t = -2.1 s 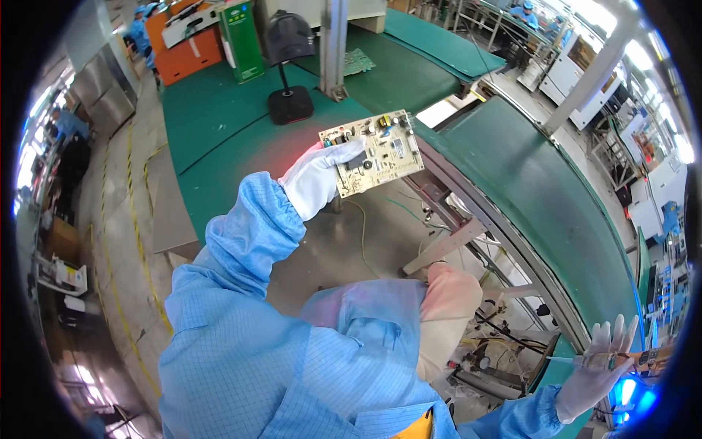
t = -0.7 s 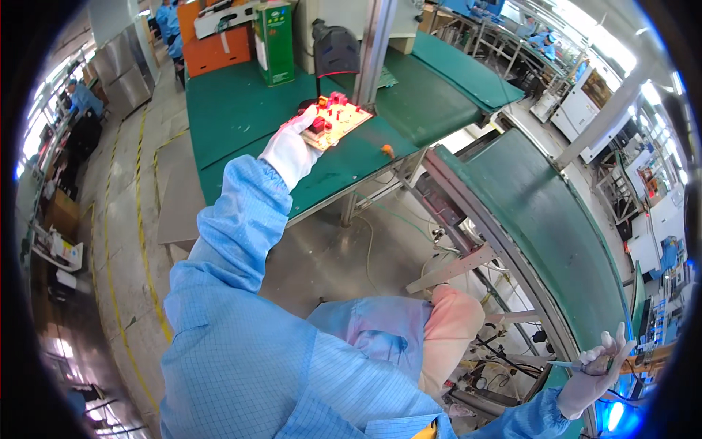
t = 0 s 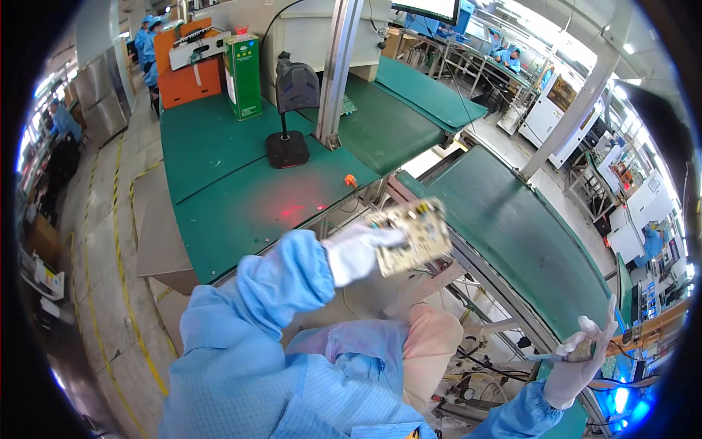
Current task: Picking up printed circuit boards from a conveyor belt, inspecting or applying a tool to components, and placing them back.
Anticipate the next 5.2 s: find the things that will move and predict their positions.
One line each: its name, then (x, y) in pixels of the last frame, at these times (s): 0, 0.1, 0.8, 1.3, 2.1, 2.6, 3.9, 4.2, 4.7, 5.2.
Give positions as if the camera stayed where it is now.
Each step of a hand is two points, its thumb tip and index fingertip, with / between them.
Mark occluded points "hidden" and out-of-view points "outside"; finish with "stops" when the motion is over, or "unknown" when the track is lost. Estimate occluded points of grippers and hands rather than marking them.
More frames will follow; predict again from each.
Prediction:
cream and green circuit board: (408, 236) (449, 270) (502, 331) (495, 354) (492, 358) (486, 354) (477, 353) (477, 351) (482, 341) (487, 342)
glue dispenser with blue nozzle: (581, 351) (579, 351) (583, 334) (583, 343) (581, 343) (581, 338) (579, 345) (581, 344) (578, 352) (578, 353)
left hand: (404, 233)/(417, 220) (445, 269)/(458, 260) (498, 340)/(505, 334) (488, 362)/(492, 353) (489, 361)/(493, 356) (480, 363)/(490, 353) (448, 359)/(481, 350) (447, 351)/(480, 342) (460, 327)/(470, 324) (475, 327)/(480, 328)
right hand: (614, 332)/(611, 307) (612, 333)/(610, 303) (610, 321)/(608, 285) (608, 327)/(603, 300) (599, 339)/(600, 303) (599, 339)/(614, 309) (593, 338)/(613, 315) (587, 333)/(609, 309) (576, 336)/(601, 316) (577, 339)/(603, 321)

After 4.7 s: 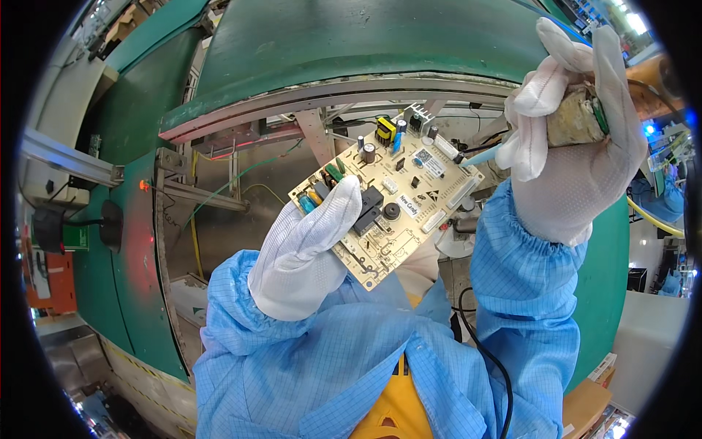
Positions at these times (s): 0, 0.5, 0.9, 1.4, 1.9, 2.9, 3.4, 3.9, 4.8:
cream and green circuit board: (386, 198) (388, 201) (375, 186) (120, 88) (117, 126) (100, 148) stops
cream and green circuit board: hidden hidden hidden (552, 42) (566, 60) (457, 41) (298, 51) (195, 162) (125, 227)
glue dispenser with blue nozzle: (577, 117) (579, 121) (578, 109) (620, 172) (620, 172) (620, 172) (620, 172) (616, 171) (601, 141)
left hand: (342, 203)/(359, 178) (352, 193)/(372, 174) (325, 188)/(344, 168) (141, 84)/(135, 78) (133, 113)/(115, 114) (441, 36)/(441, 10) (275, 39)/(291, 28) (175, 187)/(178, 156) (117, 242)/(116, 231)
right hand: (551, 90)/(580, 22) (559, 100)/(595, 34) unknown

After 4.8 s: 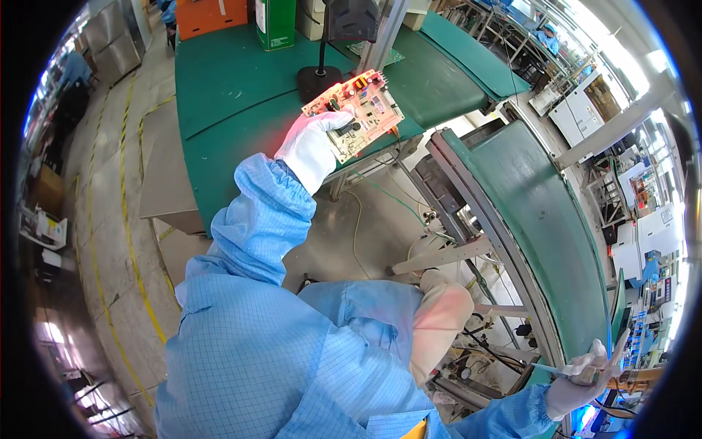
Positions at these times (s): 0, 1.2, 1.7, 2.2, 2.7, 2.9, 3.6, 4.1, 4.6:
cream and green circuit board: (354, 116) (454, 215) (503, 323) (505, 342) (507, 344) (508, 347) (500, 340) stops
glue dispenser with blue nozzle: (587, 375) (586, 375) (592, 362) (595, 346) stops
left hand: (344, 113)/(352, 108) (455, 203)/(468, 194) (506, 332)/(517, 305) (502, 352)/(517, 324) (510, 350)/(519, 325) (512, 352)/(519, 329) (506, 339)/(511, 318) (507, 337)/(510, 320) (509, 328)/(509, 314)
right hand: (611, 370)/(621, 344) (615, 369)/(622, 342) (618, 358)/(620, 322) (618, 347)/(622, 311) (615, 349)/(618, 317) (612, 351)/(618, 318) (616, 358)/(614, 329) (618, 361)/(617, 326) (617, 355)/(611, 322)

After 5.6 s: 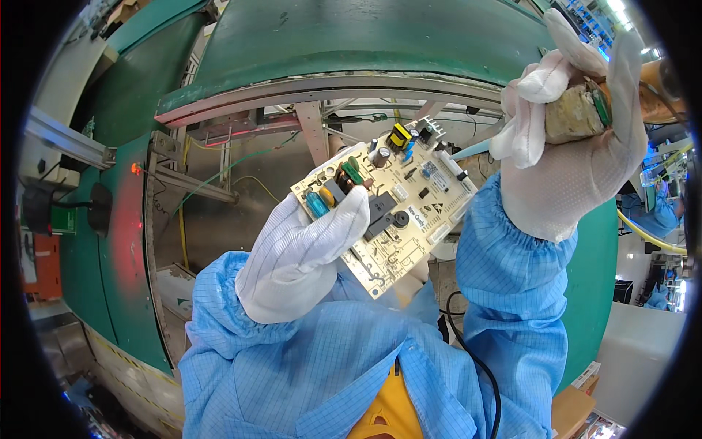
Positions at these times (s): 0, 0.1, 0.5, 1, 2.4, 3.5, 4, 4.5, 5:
cream and green circuit board: (385, 207) (382, 202) (378, 193) (377, 196) (369, 182) (131, 88) (114, 105) stops
cream and green circuit board: hidden hidden (550, 60) (550, 60) (550, 60) (550, 60) (550, 60) (529, 46) (445, 41)
glue dispenser with blue nozzle: (577, 113) (578, 117) (579, 126) (581, 125) (613, 195) stops
left hand: (356, 214)/(365, 167) (350, 209)/(360, 165) (320, 196)/(339, 168) (330, 190)/(356, 164) (373, 218)/(366, 156) (126, 100)/(110, 89) (186, 42)/(175, 19) (426, 50)/(438, 2) (420, 53)/(429, 33)
right hand: (629, 122)/(580, 55) (628, 121)/(577, 55) (601, 108)/(571, 34) (597, 85)/(572, 19) (416, 170)/(374, 147) (582, 152)/(585, 137) (572, 106)/(572, 77) (537, 63)/(541, 57) (522, 13)/(494, 13)

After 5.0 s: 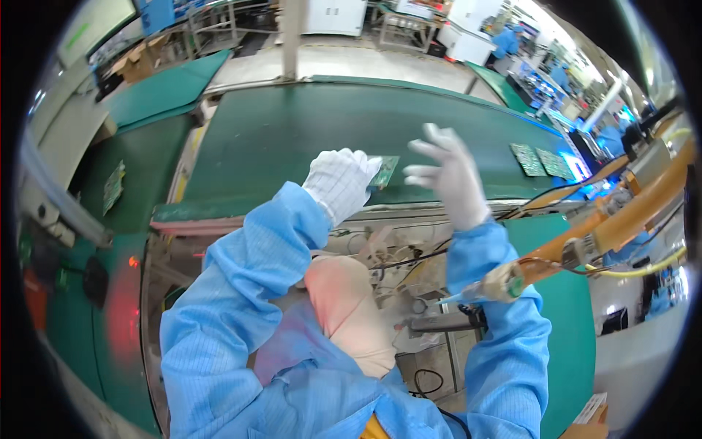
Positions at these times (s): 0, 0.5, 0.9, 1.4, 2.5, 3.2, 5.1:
cream and green circuit board: (383, 172) (191, 250) (116, 315) (103, 314) (214, 294) (337, 307) (344, 330)
glue dispenser with blue nozzle: (505, 283) (505, 283) (495, 259) (491, 243) (475, 266) (450, 257) (442, 265)
left hand: (364, 184)/(372, 163) (187, 252)/(201, 229) (114, 314)/(118, 294) (100, 314)/(105, 303) (211, 290)/(222, 261) (340, 308)/(354, 269) (340, 354)/(347, 323)
right hand: (446, 134)/(428, 132) (620, 268)/(554, 160) (548, 210)/(512, 154) (519, 194)/(495, 153) (522, 221)/(474, 164) (509, 209)/(434, 159) (474, 235)/(430, 180)

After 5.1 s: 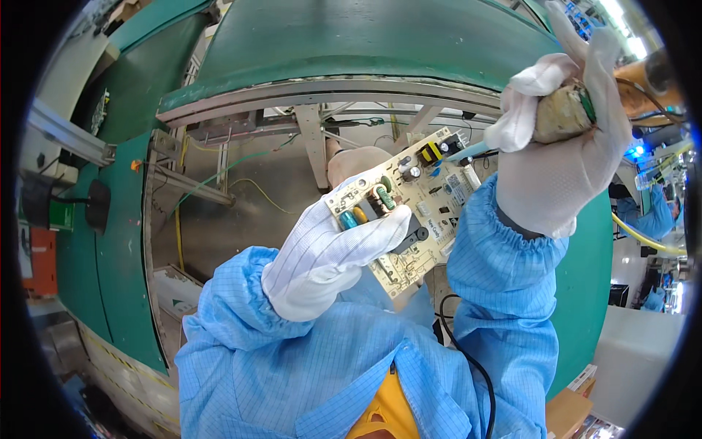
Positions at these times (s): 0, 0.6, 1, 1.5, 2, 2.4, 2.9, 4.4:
cream and green circuit board: (404, 211) (401, 218) (394, 212) (393, 217) (382, 198) (379, 193) (384, 197) (398, 213)
glue dispenser with blue nozzle: (564, 113) (568, 118) (568, 119) (567, 122) (575, 130) (570, 126) (570, 131) (566, 120)
left hand: (391, 248)/(403, 205) (386, 246)/(399, 204) (370, 218)/(382, 192) (372, 249)/(385, 220) (355, 226)/(355, 183) (332, 191)/(350, 171) (334, 196)/(356, 174) (380, 239)/(404, 189)
right hand: (611, 74)/(541, 20) (590, 79)/(556, 19) (575, 77)/(564, 18) (584, 83)/(585, 16) (610, 99)/(579, 16) (609, 100)/(588, 27) (616, 113)/(599, 42) (603, 90)/(572, 8)

